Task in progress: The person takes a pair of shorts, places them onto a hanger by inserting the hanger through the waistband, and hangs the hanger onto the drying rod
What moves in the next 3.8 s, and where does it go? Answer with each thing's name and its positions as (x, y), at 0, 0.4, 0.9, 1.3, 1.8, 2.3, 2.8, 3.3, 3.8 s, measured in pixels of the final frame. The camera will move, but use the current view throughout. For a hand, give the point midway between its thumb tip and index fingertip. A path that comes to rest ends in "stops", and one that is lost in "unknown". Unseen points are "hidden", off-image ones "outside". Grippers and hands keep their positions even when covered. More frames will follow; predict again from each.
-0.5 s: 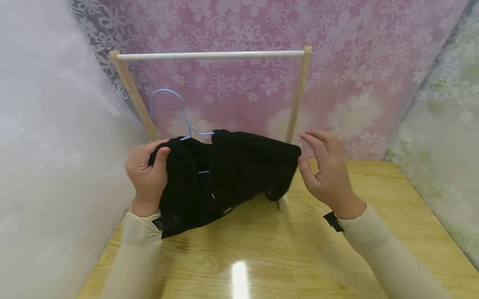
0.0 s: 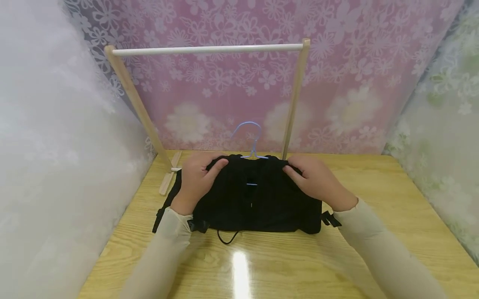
black shorts: (247, 197) (251, 201) (253, 200) (253, 193) (255, 172) (257, 147) (248, 130) (240, 141) (241, 143)
light blue wire hanger: (254, 154) (266, 164) (260, 160) (263, 150) (280, 127) (278, 92) (252, 62) (224, 82) (224, 84)
left hand: (232, 159) (248, 169) (253, 164) (248, 152) (241, 149) (235, 140) (230, 142) (230, 149) (249, 165)
right hand: (294, 172) (278, 173) (274, 168) (277, 158) (289, 139) (290, 106) (268, 74) (242, 86) (263, 98)

